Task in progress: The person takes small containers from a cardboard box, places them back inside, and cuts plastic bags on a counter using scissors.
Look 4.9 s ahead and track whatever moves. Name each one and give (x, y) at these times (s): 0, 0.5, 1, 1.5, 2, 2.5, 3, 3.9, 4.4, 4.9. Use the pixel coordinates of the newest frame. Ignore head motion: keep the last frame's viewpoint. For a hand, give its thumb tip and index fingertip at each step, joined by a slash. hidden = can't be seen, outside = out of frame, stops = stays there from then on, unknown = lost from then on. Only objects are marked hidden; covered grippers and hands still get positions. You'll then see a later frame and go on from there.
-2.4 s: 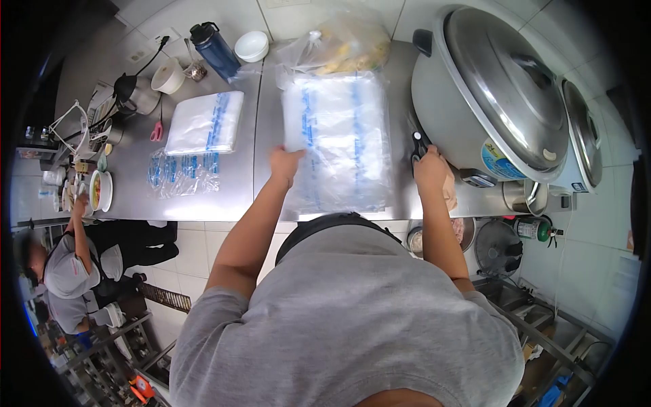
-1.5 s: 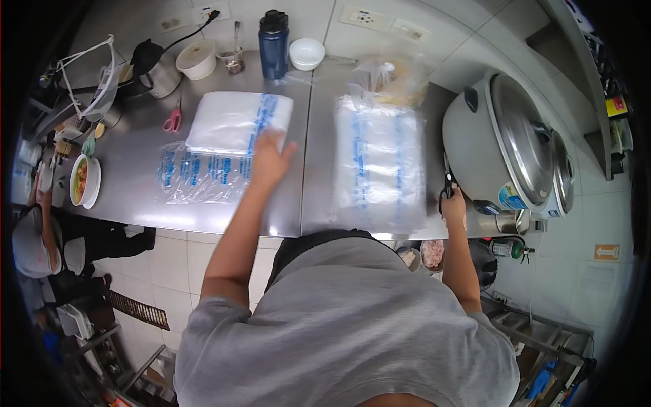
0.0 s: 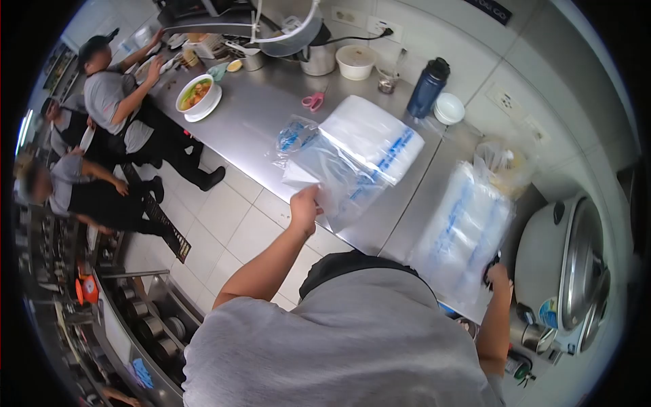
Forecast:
black-handled scissors: (493, 267) (432, 208) (411, 199) (411, 211) stops
clear plastic bag with blue print: (331, 178) (372, 144) (375, 123) (387, 139) (377, 137) (361, 123) (431, 185) (473, 198) (487, 222) (471, 259)
clear plastic bag with blue print: hidden hidden hidden hidden hidden hidden hidden (445, 204) (459, 178) (426, 134)
left hand: (315, 180)/(322, 186) (384, 110)/(381, 122) (387, 97)/(382, 104) (382, 118)/(379, 125) (334, 111)/(334, 121) (309, 92)/(292, 109) (468, 161)/(463, 148) (446, 154)/(463, 159) (425, 197)/(427, 165) (405, 112)/(397, 94)
right hand: (496, 263)/(494, 268) (429, 220)/(439, 210) (408, 204)/(411, 203) (402, 126)/(409, 119) (370, 136)/(374, 137) (377, 176)/(379, 161) (486, 355)/(477, 339) (548, 222)/(551, 206) (517, 274)/(517, 261) (501, 311)/(507, 298)

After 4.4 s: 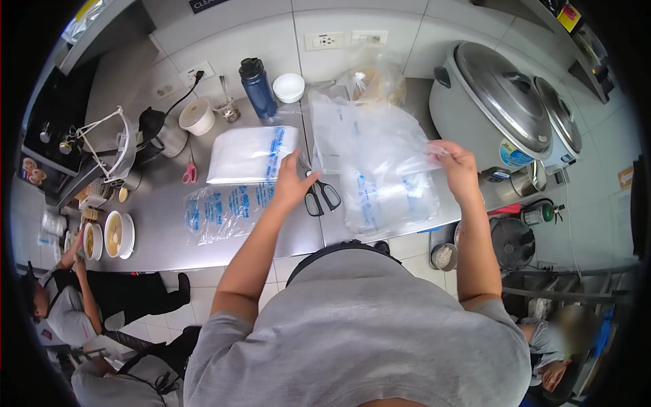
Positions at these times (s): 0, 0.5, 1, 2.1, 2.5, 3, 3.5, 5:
black-handled scissors: (317, 190) (317, 190) (317, 190) (305, 196) (301, 198) (394, 209) (452, 202) (450, 181)
clear plastic bag with blue print: (381, 142) (399, 180) (385, 181) (386, 176) (386, 176) (386, 176) (386, 176) (383, 181)
clear plastic bag with blue print: (331, 132) (284, 124) (275, 146) stops
left hand: (314, 171)/(295, 148) (253, 123)/(237, 115) (349, 191)/(345, 160) unknown
right hand: (439, 157)/(428, 147) (461, 196)/(455, 181) (421, 177)/(428, 177) unknown

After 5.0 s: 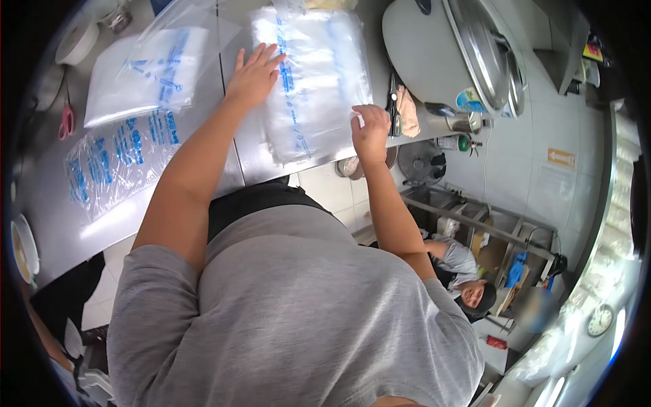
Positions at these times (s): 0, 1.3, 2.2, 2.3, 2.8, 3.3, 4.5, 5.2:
black-handled scissors: (393, 108) (393, 108) (391, 106) (391, 106) (390, 106) (395, 108) (382, 148) (391, 161)
clear plastic bag with blue print: (317, 97) (325, 120) (303, 163) (315, 151) (330, 133) (323, 118) (323, 112) (332, 111)
left hand: (275, 71)/(283, 53) (288, 171)/(280, 161) (275, 215)/(266, 218) (278, 204)/(265, 205) (318, 172)/(302, 164) (338, 120)/(339, 103) (343, 117)/(337, 115) (360, 121)/(350, 128)
right hand: (355, 118)/(361, 104) (369, 119)/(363, 106) (339, 113)/(339, 105) (348, 109)/(350, 99) (381, 123)/(387, 109) (399, 127)/(406, 111) (399, 148)/(369, 157) (396, 167)/(382, 171)

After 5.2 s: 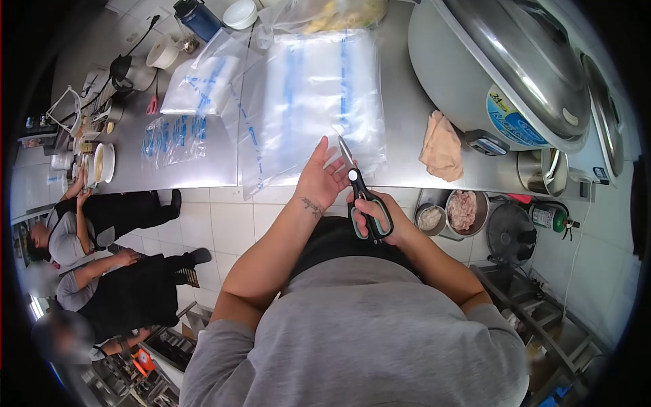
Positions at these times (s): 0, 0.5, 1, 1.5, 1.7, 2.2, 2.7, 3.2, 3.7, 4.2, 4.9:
black-handled scissors: (361, 193) (367, 192) (367, 188) (368, 182) (368, 181) (367, 184) (375, 177) (359, 227) (418, 296) (459, 283) (464, 290)
clear plastic bag with blue print: (300, 127) (305, 133) (305, 134) (309, 134) (311, 135) (308, 134) (309, 134) (297, 151) (311, 239) (364, 237) (378, 255)
left hand: (324, 138)/(338, 150) (336, 152)/(343, 155) (335, 150)/(338, 157) (340, 149)/(341, 154) (343, 151)/(343, 157) (331, 148)/(330, 155) (344, 158)/(346, 169) (346, 183)/(344, 190) (382, 271)/(382, 276) (424, 257)/(427, 259) (433, 274)/(433, 276)
right hand: (357, 199)/(349, 203) (388, 180)/(346, 200) (383, 175)/(346, 193) (382, 170)/(346, 187) (379, 176)/(347, 189) (380, 173)/(341, 194) (392, 162)/(349, 182) (382, 204)/(344, 216) (421, 283)/(390, 270) (465, 264)/(431, 266) (467, 269)/(437, 277)

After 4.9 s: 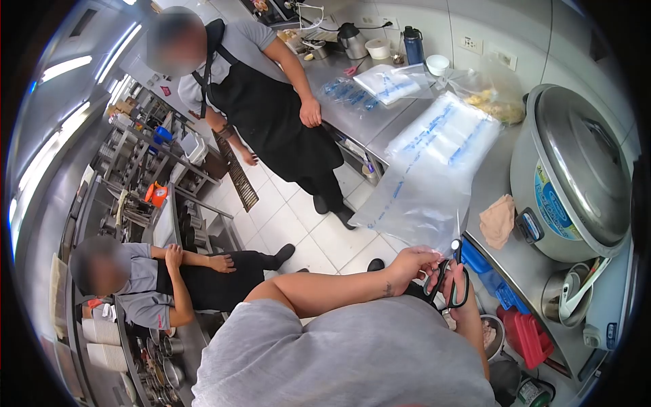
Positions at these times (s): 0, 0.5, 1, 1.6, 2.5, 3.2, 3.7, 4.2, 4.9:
black-handled scissors: (454, 260) (449, 257) (446, 257) (424, 283) (427, 261) (429, 249) hidden hidden hidden
clear plastic bag with blue print: (417, 203) (411, 200) (404, 198) (410, 201) (325, 237) (327, 242) (338, 250) (332, 244) (340, 246)
left hand: (438, 255)/(436, 261) (432, 251)/(431, 258) (429, 252)/(427, 258) (360, 217)/(361, 219) (318, 251)/(317, 251) (324, 256)/(323, 259) (322, 272)/(320, 274) (330, 262)/(329, 264) (328, 274)/(327, 276)
right hand: (463, 263)/(437, 267) (456, 259)/(434, 259) (454, 259)/(429, 262) (423, 303)/(422, 289) (442, 295)/(450, 291) (422, 257)/(432, 259) (439, 280)/(449, 282) (430, 266)/(440, 270) (434, 267)/(445, 268)

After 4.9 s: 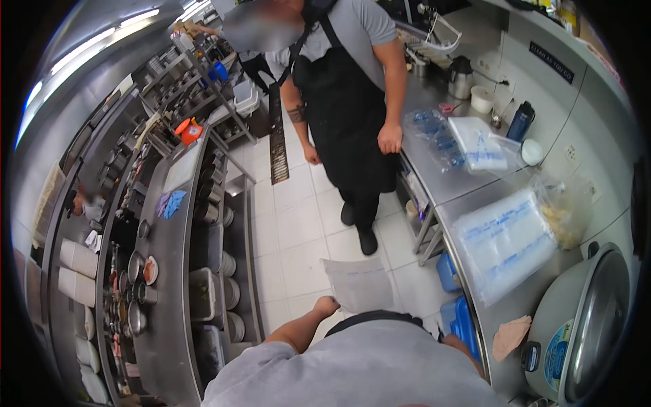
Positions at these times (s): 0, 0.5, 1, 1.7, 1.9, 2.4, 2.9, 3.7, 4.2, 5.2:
black-handled scissors: hidden hidden hidden (457, 286) (482, 305) (488, 312) (488, 306) (504, 326) (502, 336) (506, 332)
clear plastic bag with blue print: (361, 285) (351, 293) (361, 291) (432, 198) (499, 207) (435, 122) (464, 149) (482, 250) (491, 271) (503, 283)
left hand: (338, 307)/(335, 307) (341, 305)/(338, 306) (340, 305)/(335, 306) (408, 202)/(427, 195) (472, 185)/(483, 181) (449, 123)/(445, 126) (466, 206)/(458, 197) (485, 281)/(484, 283) (491, 295)/(493, 303) (489, 303)/(489, 298)
right hand: (434, 341)/(442, 345) (429, 353)/(436, 358) (434, 340)/(441, 344) (448, 303)/(447, 287) (471, 318)/(471, 304) (477, 327)/(479, 313) (479, 322)/(479, 306) (500, 336)/(493, 325) (511, 342)/(486, 336) (517, 337)/(494, 325)

